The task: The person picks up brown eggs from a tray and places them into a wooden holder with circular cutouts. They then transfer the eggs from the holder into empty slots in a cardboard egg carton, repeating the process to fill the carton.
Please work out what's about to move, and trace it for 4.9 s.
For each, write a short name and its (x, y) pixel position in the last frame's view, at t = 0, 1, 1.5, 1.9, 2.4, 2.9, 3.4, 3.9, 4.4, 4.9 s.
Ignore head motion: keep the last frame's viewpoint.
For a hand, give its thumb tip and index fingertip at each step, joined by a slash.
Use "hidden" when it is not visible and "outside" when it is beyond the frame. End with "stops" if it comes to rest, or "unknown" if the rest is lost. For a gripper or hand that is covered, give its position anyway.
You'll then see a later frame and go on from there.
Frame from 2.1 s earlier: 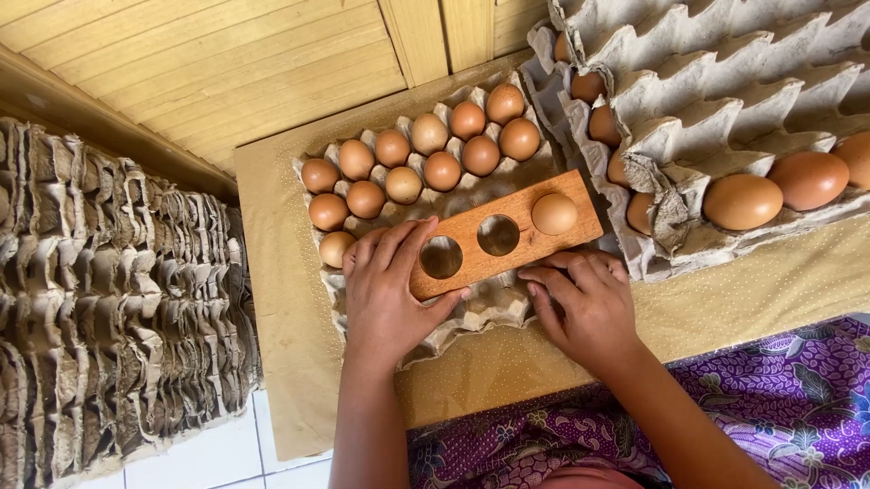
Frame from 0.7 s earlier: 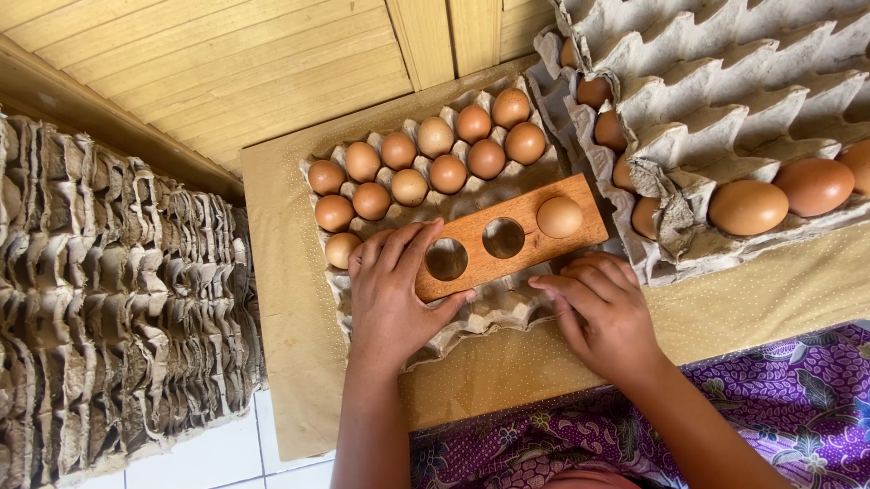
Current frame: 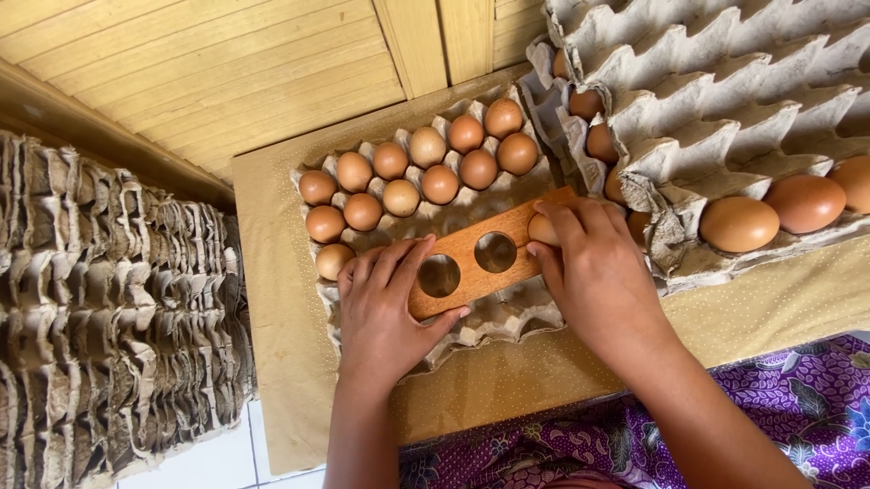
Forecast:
light brown egg: (546, 228) (472, 166) (483, 183) (505, 198) (480, 189) (469, 178) (496, 193) (492, 201) (480, 207) (477, 215)
left hand: (457, 315)/(429, 239) (447, 176)/(449, 131) (476, 206)/(460, 171) (509, 215)/(491, 176) (461, 195)/(476, 164) (444, 186)/(459, 163) (469, 195)/(491, 169) (473, 198)/(486, 162) (448, 195)/(488, 172) (454, 196)/(490, 174)
right hand: (535, 249)/(543, 209) (480, 198)/(499, 131) (497, 212)/(497, 148) (532, 166)/(512, 177) (531, 164)/(513, 149) (509, 181)/(512, 116) (506, 192)/(494, 155) (527, 186)/(515, 172) (479, 237)/(472, 147) (498, 224)/(472, 174)

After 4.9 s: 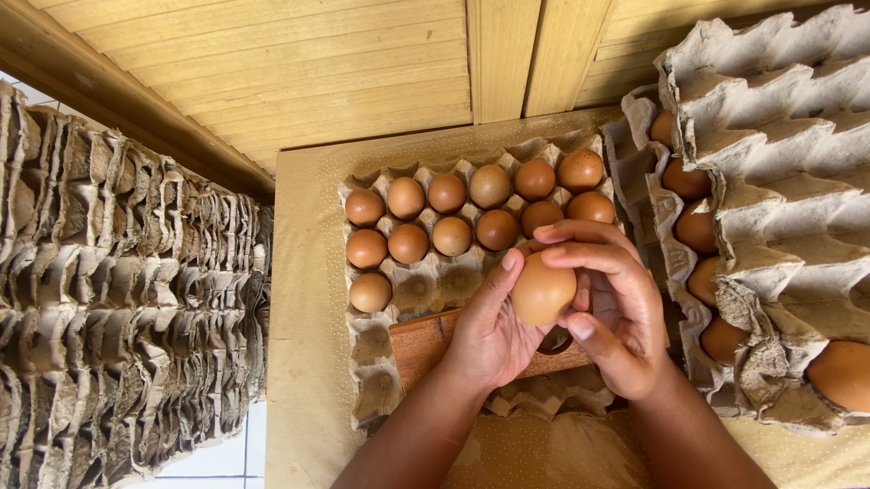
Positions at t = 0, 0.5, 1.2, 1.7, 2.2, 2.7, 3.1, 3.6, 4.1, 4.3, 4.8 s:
light brown egg: (542, 288) (548, 291) (560, 281) (573, 279) (567, 279) (551, 263) (551, 265) (559, 248) (552, 254) stops
left hand: (518, 257)/(563, 240) (527, 252)/(563, 249) (553, 291)/(563, 228) (585, 325)/(571, 242) (582, 324)/(565, 239) (583, 292)/(523, 210) (581, 294)/(501, 199) (546, 289)/(510, 219) (553, 291)/(514, 219) (554, 285)/(522, 226) (560, 285)/(524, 231)
right hand: (575, 319)/(553, 249) (568, 301)/(557, 260) (564, 317)/(559, 240) (602, 309)/(593, 250) (628, 279)/(592, 251) (579, 285)/(584, 233) (585, 277)/(577, 225) (580, 274)/(596, 220) (548, 287)/(593, 260) (545, 285)/(591, 257) (580, 284)/(579, 213)

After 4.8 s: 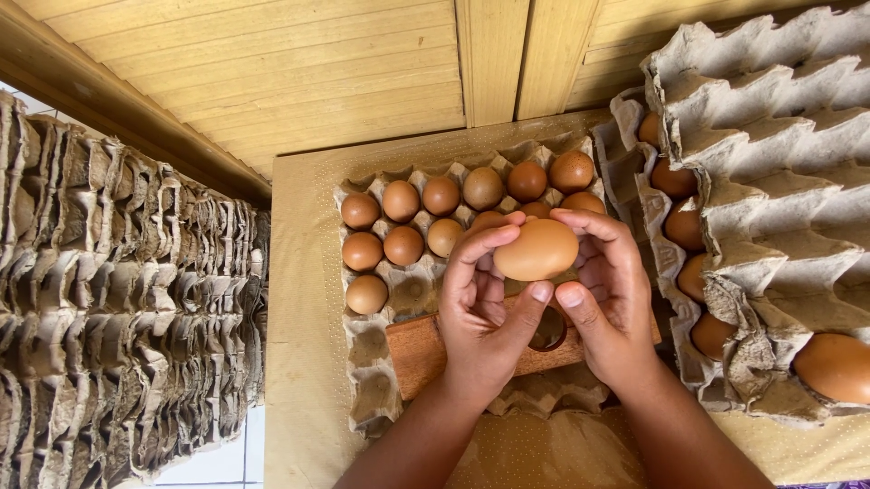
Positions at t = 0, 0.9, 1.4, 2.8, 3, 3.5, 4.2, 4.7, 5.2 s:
left hand: (550, 283)/(514, 231) (528, 279)/(501, 204) (528, 277)/(512, 216) (518, 272)/(516, 217) (513, 274)/(509, 221) (510, 274)/(507, 226) (516, 269)/(520, 209) (518, 275)/(517, 206) (510, 287)/(515, 200)
right hand: (570, 282)/(568, 212) (546, 279)/(586, 231) (540, 283)/(577, 250) (545, 276)/(560, 211) (535, 282)/(553, 219) (528, 283)/(541, 226) (538, 284)/(559, 248) (536, 298)/(577, 235) (520, 299)/(544, 216)

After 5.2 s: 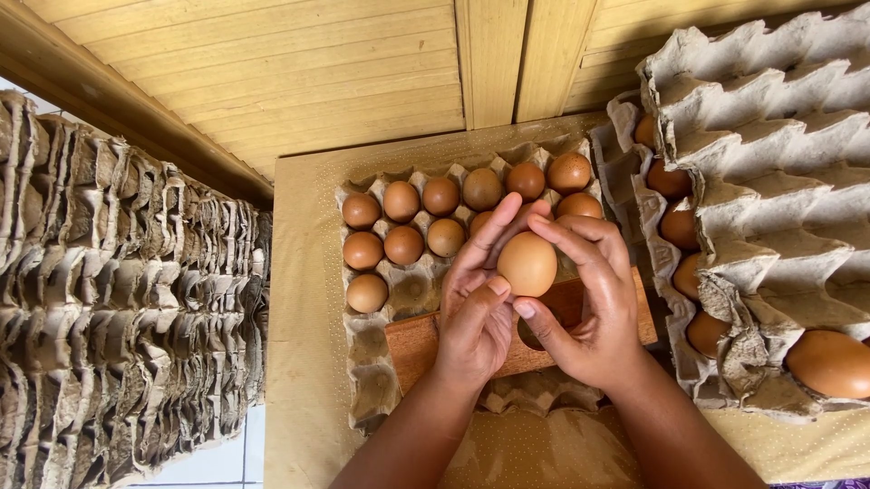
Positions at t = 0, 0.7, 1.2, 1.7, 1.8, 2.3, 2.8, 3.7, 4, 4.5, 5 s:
light brown egg: (526, 264) (539, 262) (542, 254) (539, 243) (539, 242) (549, 245) (542, 244) (542, 248) (545, 250) (532, 238) outside
left hand: (508, 285)/(513, 200) (507, 278)/(518, 223) (531, 278)/(523, 220) (527, 267)/(515, 211) (528, 269)/(515, 209) (537, 276)/(525, 209) (521, 276)/(507, 202) (511, 260)/(518, 211) (512, 262)/(521, 218) (508, 261)/(498, 209) (791, 307)/(768, 212)
right hand: (518, 297)/(541, 216) (519, 288)/(557, 237) (533, 278)/(570, 243) (552, 269)/(582, 202) (562, 267)/(574, 198) (567, 265)/(568, 206) (549, 271)/(569, 210) (538, 277)/(583, 222) (545, 278)/(577, 231) (524, 319)/(550, 286) outside

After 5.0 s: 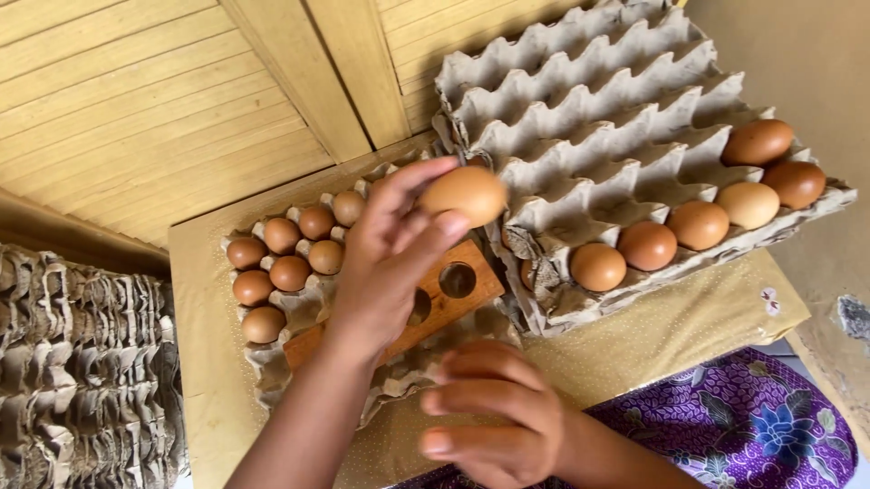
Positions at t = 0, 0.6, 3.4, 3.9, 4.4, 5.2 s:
light brown egg: (464, 197) (732, 147) (394, 330) stops
grey cardboard egg tray with a few eggs: (621, 160) (621, 160) (617, 171) (627, 158) (536, 195) (354, 298)
left hand: (458, 223)/(451, 168) (715, 158)/(756, 128) (546, 223)/(483, 194) (543, 210)/(481, 180) (384, 281)/(351, 227) (221, 399)/(215, 354)
right hand: (439, 444)/(430, 431) (530, 391)/(531, 387) unknown

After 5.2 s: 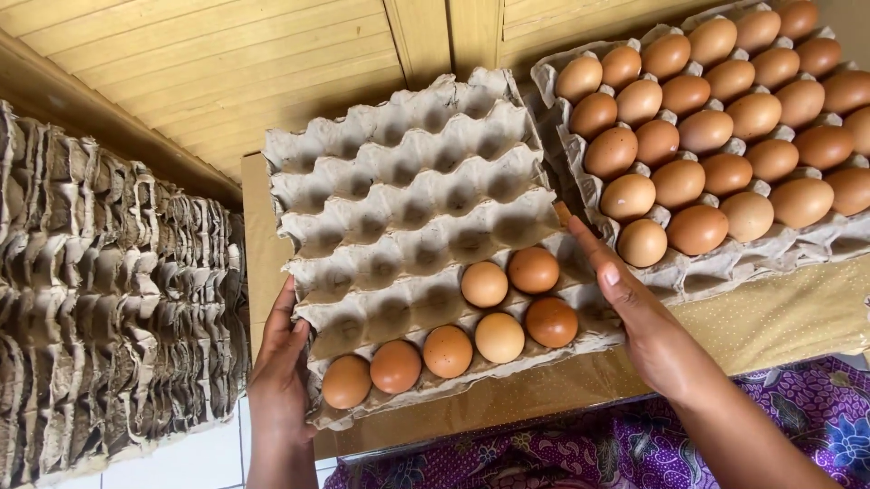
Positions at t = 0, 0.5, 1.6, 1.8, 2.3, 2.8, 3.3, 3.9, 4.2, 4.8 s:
small light brown egg: (642, 242) (642, 242) (639, 243) (641, 244) (639, 224) (513, 177) (500, 174) (498, 173) (498, 173) hidden
light brown egg with a dark speck: (627, 197) (627, 197) (627, 197) (627, 197) (627, 197) hidden hidden (623, 199) (569, 163) (452, 188)
right hand: (606, 264)/(566, 213) (601, 262)/(566, 210) (654, 271)/(635, 218) (648, 272)/(643, 227) (639, 258)/(639, 204) (521, 204)/(499, 158) (511, 199)/(480, 159) (632, 217)/(606, 186) (578, 199)/(555, 152) (470, 195)/(442, 176)

